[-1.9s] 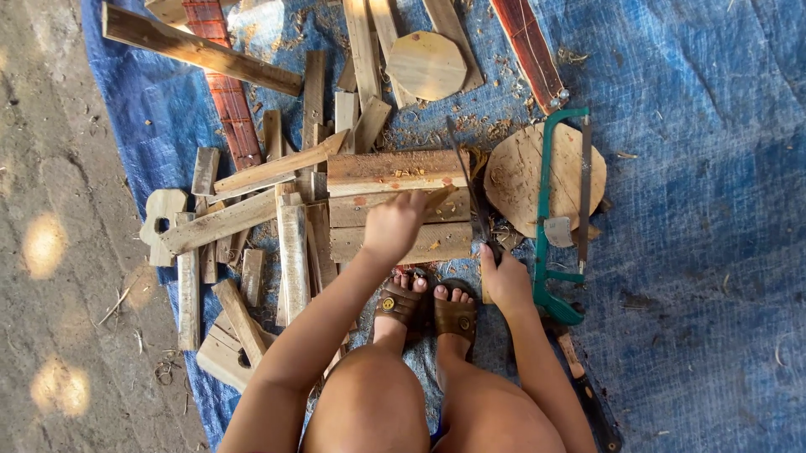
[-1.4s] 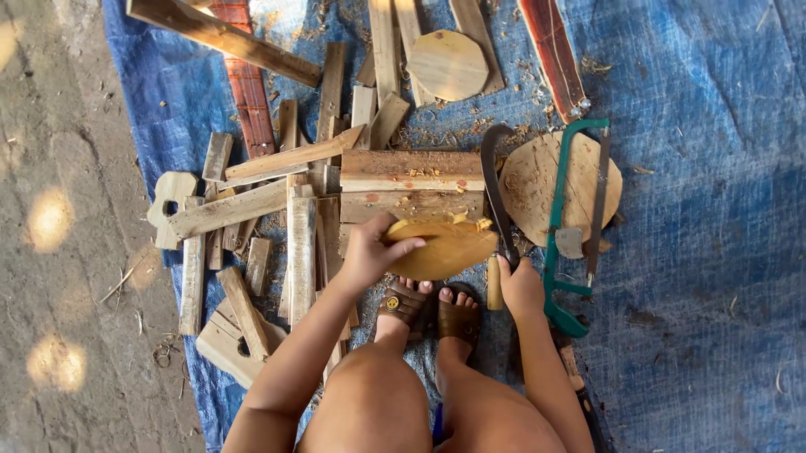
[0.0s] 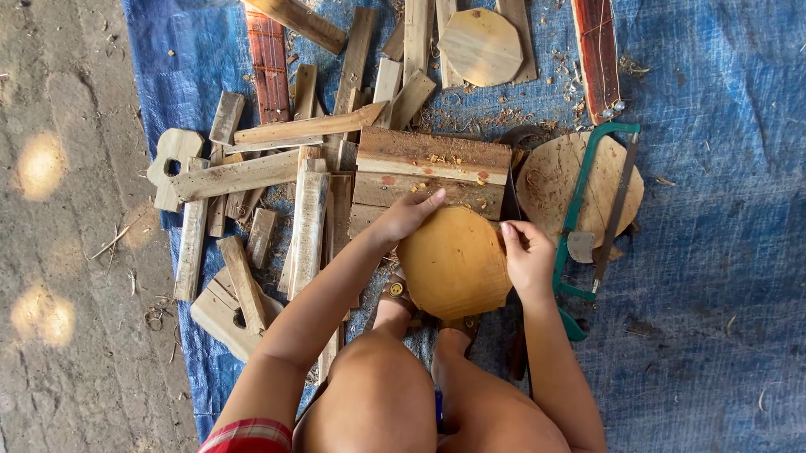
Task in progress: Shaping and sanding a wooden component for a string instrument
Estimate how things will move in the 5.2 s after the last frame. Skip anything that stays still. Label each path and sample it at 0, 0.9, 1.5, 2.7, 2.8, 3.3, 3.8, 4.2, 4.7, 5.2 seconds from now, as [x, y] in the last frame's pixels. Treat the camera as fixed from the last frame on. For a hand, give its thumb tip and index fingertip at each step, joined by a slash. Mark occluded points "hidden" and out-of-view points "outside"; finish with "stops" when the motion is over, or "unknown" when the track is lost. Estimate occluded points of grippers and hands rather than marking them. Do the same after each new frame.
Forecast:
yellow polygonal wooden disc: [455, 262] [458, 251] [464, 235] [470, 233] [470, 233] [456, 237] [454, 256] [467, 193] [474, 191] [477, 189]
curved billhook with long dark handle: [516, 211] [516, 211] [516, 211] [516, 211] [516, 211] [516, 211] [516, 211] [522, 237] [522, 237] [527, 248]
left hand: [450, 189]/[447, 212] [429, 182]/[433, 199] [428, 233]/[429, 221] [434, 253]/[433, 232] [434, 255]/[433, 233] [449, 231]/[440, 175] [455, 251]/[445, 233] [462, 210]/[456, 202] [470, 201]/[462, 192] [473, 202]/[464, 194]
right hand: [508, 224]/[507, 222] [514, 233]/[508, 253] [514, 239]/[508, 245] [522, 243]/[514, 247] [523, 244]/[515, 248] [507, 246]/[499, 252] [502, 239]/[499, 234] [523, 249]/[534, 250] [514, 249]/[529, 250] [524, 254]/[508, 265]

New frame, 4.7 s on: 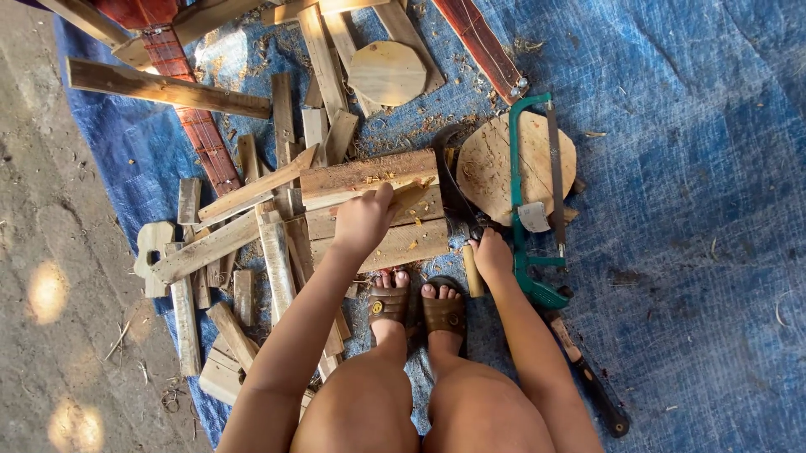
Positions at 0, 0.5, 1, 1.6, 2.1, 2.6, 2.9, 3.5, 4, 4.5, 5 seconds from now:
yellow polygonal wooden disc: [397, 198] [399, 195] [394, 195] [396, 202] [390, 209] [387, 204] [387, 200] [377, 207] [380, 208] [377, 215] [388, 212]
curved billhook with long dark handle: [475, 226] [470, 234] [485, 219] [442, 231] [436, 241] [434, 241] [498, 197] [427, 240] [435, 235] [428, 246] [437, 241]
left hand: [397, 208]/[386, 202] [401, 208]/[388, 204] [394, 207]/[382, 203] [396, 212]/[386, 210] [392, 219]/[379, 219] [389, 217]/[375, 213] [386, 212]/[371, 211] [388, 216]/[367, 217] [386, 217]/[369, 215] [388, 217]/[365, 217] [392, 218]/[374, 220]
right hand: [471, 240]/[487, 236] [468, 240]/[460, 256] [480, 227]/[477, 244] [442, 245]/[446, 270] [435, 250]/[439, 275] [434, 241]/[430, 266] [490, 211]/[480, 230] [426, 250]/[431, 272] [432, 244]/[437, 270] [416, 252]/[429, 271] [437, 244]/[437, 267]

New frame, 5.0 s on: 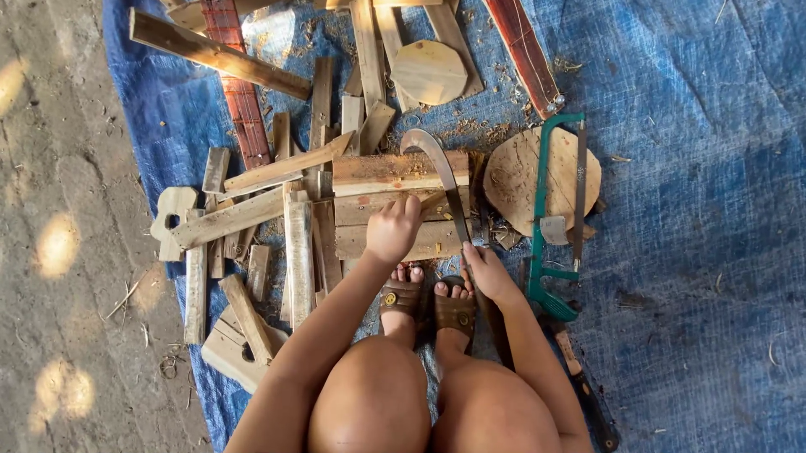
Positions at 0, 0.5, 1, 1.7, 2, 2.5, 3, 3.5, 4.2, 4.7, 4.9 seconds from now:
curved billhook with long dark handle: [465, 239] [467, 241] [460, 242] [493, 217] [455, 241] [457, 243] [519, 214] [455, 239] [482, 226] [456, 247] [453, 245]
right hand: [465, 242]/[461, 264] [469, 242]/[460, 268] [457, 247]/[455, 274] [490, 227]/[488, 241] [452, 250]/[453, 263] [456, 244]/[450, 271] [508, 222]/[498, 242] [452, 245]/[452, 270] [479, 239]/[479, 262] [450, 254]/[456, 271] [446, 253]/[451, 268]

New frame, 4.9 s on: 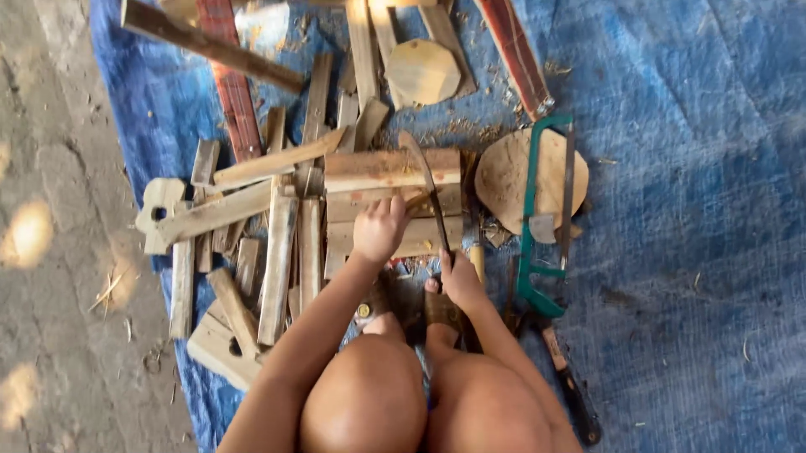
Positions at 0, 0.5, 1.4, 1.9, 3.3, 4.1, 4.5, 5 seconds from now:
yellow polygonal wooden disc: [409, 203] [413, 195] [418, 191] [418, 188] [414, 188] [421, 195] [401, 188] [404, 187]
curved billhook with long dark handle: [445, 243] [453, 226] [452, 225] [456, 226] [455, 232] [458, 242] [452, 240] [494, 210]
left hand: [412, 212]/[397, 211] [415, 204]/[403, 204] [419, 195]/[405, 201] [418, 195]/[405, 197] [418, 191]/[398, 185] [423, 201]/[410, 200] [409, 196]/[391, 193] [407, 196]/[388, 194]
right hand: [438, 251]/[442, 265] [452, 235]/[450, 254] [447, 233]/[450, 256] [457, 225]/[449, 252] [454, 250]/[453, 264] [458, 253]/[454, 274] [460, 245]/[447, 276] [490, 228]/[477, 240]

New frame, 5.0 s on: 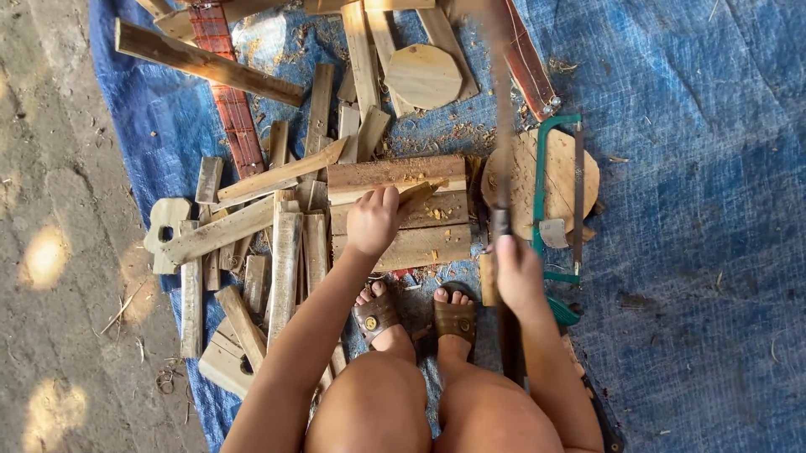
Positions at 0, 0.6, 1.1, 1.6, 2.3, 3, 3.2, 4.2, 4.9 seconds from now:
curved billhook with long dark handle: [501, 219] [451, 240] [453, 241] [457, 244] [461, 244] [477, 238] [454, 262] [451, 247] [455, 247]
left hand: [410, 206]/[390, 205] [409, 211]/[396, 209] [412, 211]/[394, 208] [422, 205]/[410, 208] [424, 208]/[406, 208] [417, 202]/[400, 201] [413, 202]/[391, 200] [412, 212]/[391, 210] [415, 210]/[394, 210]
right hand: [498, 239]/[484, 250] [451, 254]/[449, 271] [450, 249]/[453, 263] [457, 258]/[457, 274] [472, 248]/[456, 286] [485, 258]/[476, 272] [461, 270]/[455, 300] [453, 260]/[452, 276] [461, 258]/[457, 279]

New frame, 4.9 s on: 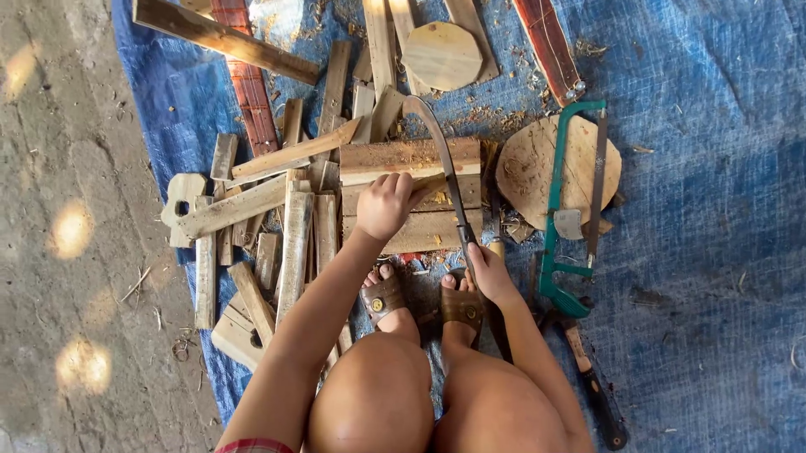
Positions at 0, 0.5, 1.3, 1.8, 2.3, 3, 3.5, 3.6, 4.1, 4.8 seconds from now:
curved billhook with long dark handle: [465, 233] [460, 235] [468, 236] [461, 236] [464, 232] [460, 240] [464, 241] [473, 242] [486, 238] [539, 242]
left hand: [425, 193]/[403, 192] [427, 196]/[407, 193] [429, 193]/[405, 194] [422, 199]/[404, 197] [421, 191]/[398, 188] [423, 196]/[405, 191] [418, 194]/[393, 190] [417, 196]/[393, 189] [423, 194]/[400, 182] [419, 170]/[399, 164]
right hand: [470, 243]/[465, 265] [462, 249]/[460, 269] [474, 246]/[466, 274] [460, 248]/[460, 269] [472, 239]/[462, 269] [462, 254]/[456, 279] [470, 250]/[466, 278] [482, 246]/[479, 277] [495, 249]/[495, 271] [524, 258]/[538, 266]

